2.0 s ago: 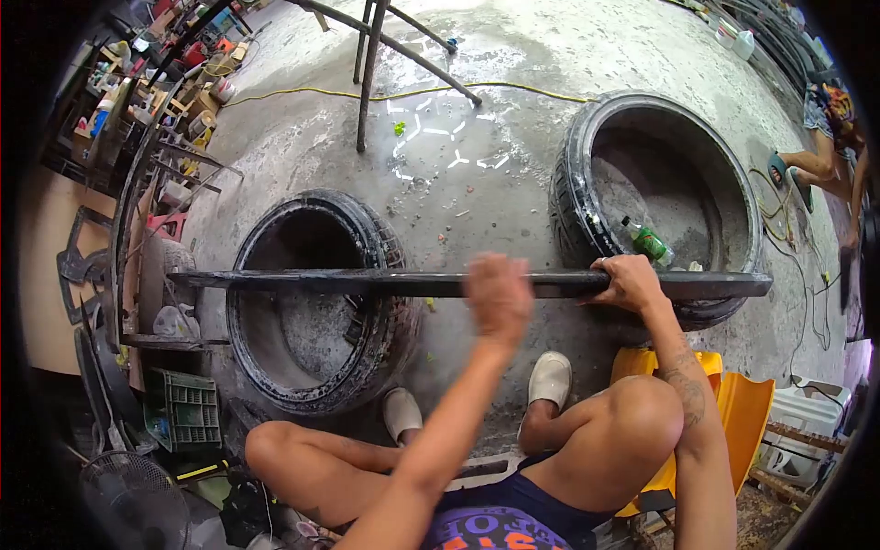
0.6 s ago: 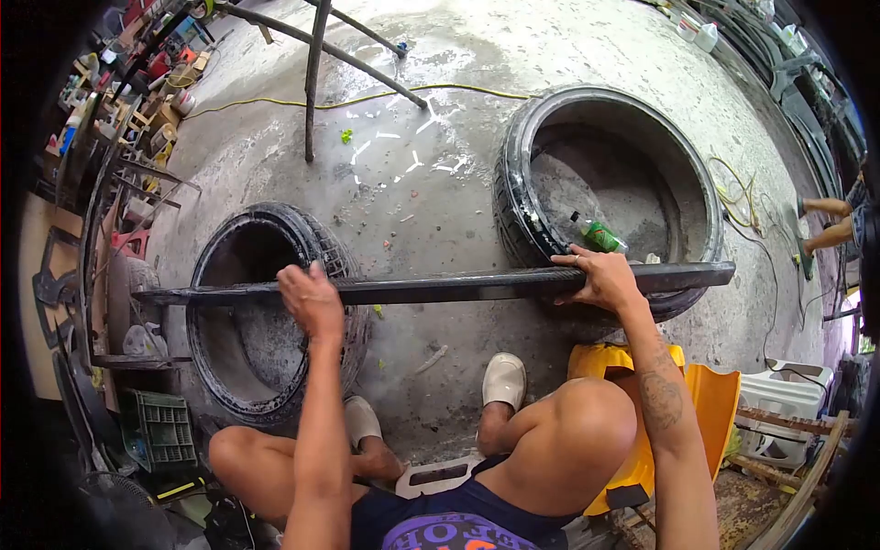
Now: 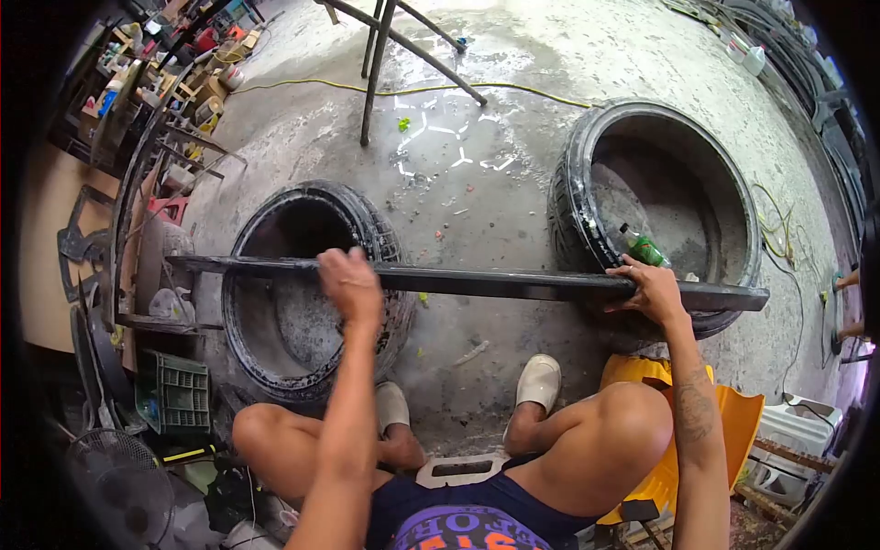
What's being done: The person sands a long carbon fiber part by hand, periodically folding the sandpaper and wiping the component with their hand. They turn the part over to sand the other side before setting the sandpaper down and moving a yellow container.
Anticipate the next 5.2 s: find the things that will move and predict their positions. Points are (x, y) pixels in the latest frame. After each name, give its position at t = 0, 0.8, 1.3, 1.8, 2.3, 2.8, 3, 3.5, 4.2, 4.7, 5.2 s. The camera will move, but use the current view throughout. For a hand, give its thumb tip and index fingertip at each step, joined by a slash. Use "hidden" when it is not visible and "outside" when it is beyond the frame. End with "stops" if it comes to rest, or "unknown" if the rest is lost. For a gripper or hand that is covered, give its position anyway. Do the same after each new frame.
long black carbon fiber part: (447, 282) (416, 278) (417, 278) (422, 278) (420, 279) (419, 280) (423, 278) (450, 279) (495, 285) (523, 283) (530, 282)
small dark folded sandpaper: (346, 263) (461, 267) (485, 273) (310, 270) (307, 272) (385, 273) (324, 271) (448, 271) (487, 264) (515, 263) (550, 273)
left hand: (373, 248)/(367, 261) (477, 264)/(470, 268) (497, 267)/(481, 268) (320, 260)/(307, 257) (315, 266)/(307, 261) (398, 272)/(386, 265) (334, 265)/(323, 264) (469, 273)/(454, 268) (501, 278)/(497, 264) (518, 278)/(529, 257) (557, 288)/(572, 266)

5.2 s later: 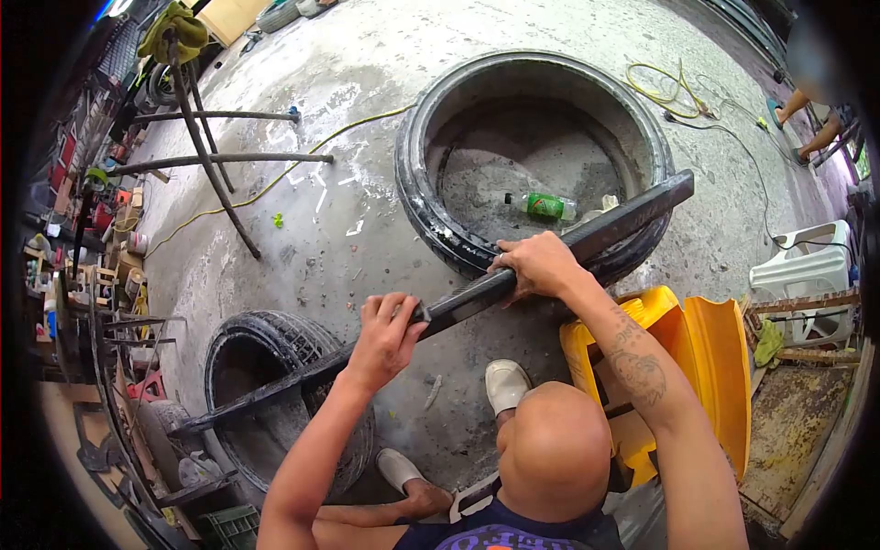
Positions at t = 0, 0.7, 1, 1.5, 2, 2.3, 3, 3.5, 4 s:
long black carbon fiber part: (413, 326) (391, 339) (375, 346) (356, 354) (354, 356) (343, 360) (359, 354) (364, 351) (365, 350)
small dark folded sandpaper: (414, 315) (485, 273) (475, 273) (384, 315) (312, 347) (335, 338) (254, 391) (304, 375) (379, 331)
left hand: (431, 322)/(430, 298) (509, 274)/(492, 269) (495, 278)/(480, 270) (401, 315)/(393, 312) (329, 342)/(322, 340) (350, 336)/(344, 336) (258, 383)/(253, 388) (311, 363)/(304, 369) (396, 325)/(390, 332)
right hand: (511, 307)/(496, 271) (530, 293)/(526, 255) (529, 288)/(527, 254) (529, 291)/(518, 246) (529, 292)/(520, 245) (531, 292)/(522, 244) (528, 295)/(517, 248) stops

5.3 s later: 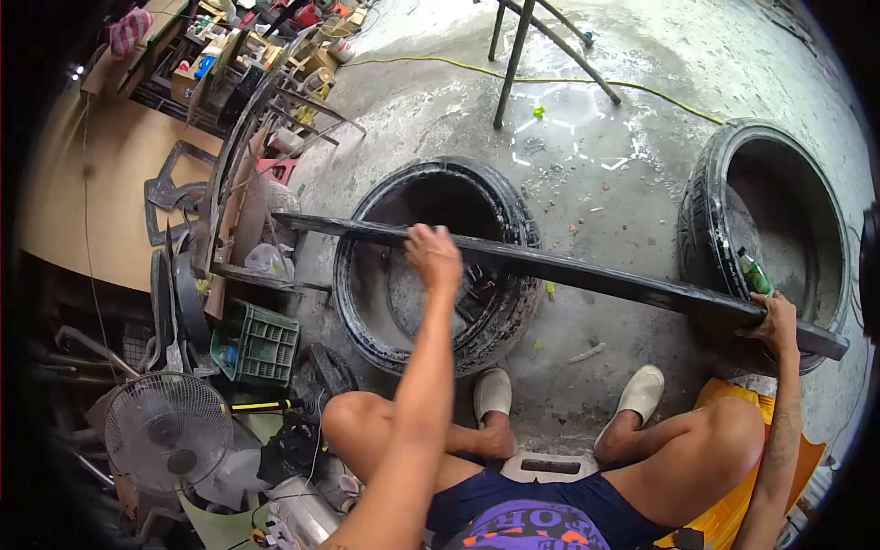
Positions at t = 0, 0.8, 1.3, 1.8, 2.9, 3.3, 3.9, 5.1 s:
long black carbon fiber part: (561, 271) (575, 278) (580, 289) (556, 277) (566, 269) (553, 255) (555, 262) (576, 284)
small dark folded sandpaper: (432, 235) (630, 283) (675, 307) (648, 305) (472, 239) (516, 240) (450, 225) (618, 299)
left hand: (446, 227)/(436, 233) (649, 295)/(642, 288) (692, 317)/(681, 309) (660, 309)/(648, 296) (484, 232)/(472, 236) (536, 238)/(520, 236) (462, 219)/(450, 217) (628, 306)/(618, 294)
right hand: (744, 334)/(757, 292) (742, 341)/(758, 310) (748, 351)/(757, 317) (754, 344)/(757, 312) (734, 339)/(736, 314) (737, 338)/(741, 309) (738, 342)/(741, 313) (718, 356)/(723, 318)

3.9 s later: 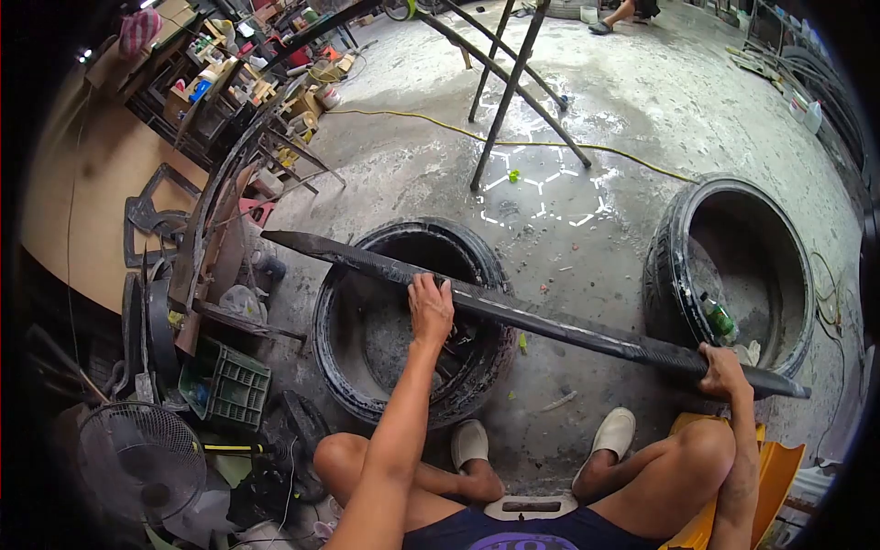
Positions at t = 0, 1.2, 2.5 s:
long black carbon fiber part: (529, 319) (550, 338) (558, 343)
small dark folded sandpaper: (435, 285) (590, 349) (618, 359)
left hand: (447, 279)/(435, 277) (600, 355)/(590, 345) (626, 364)/(621, 352)
right hand: (704, 375)/(705, 351) (686, 390)/(688, 357) (685, 392)/(688, 358)

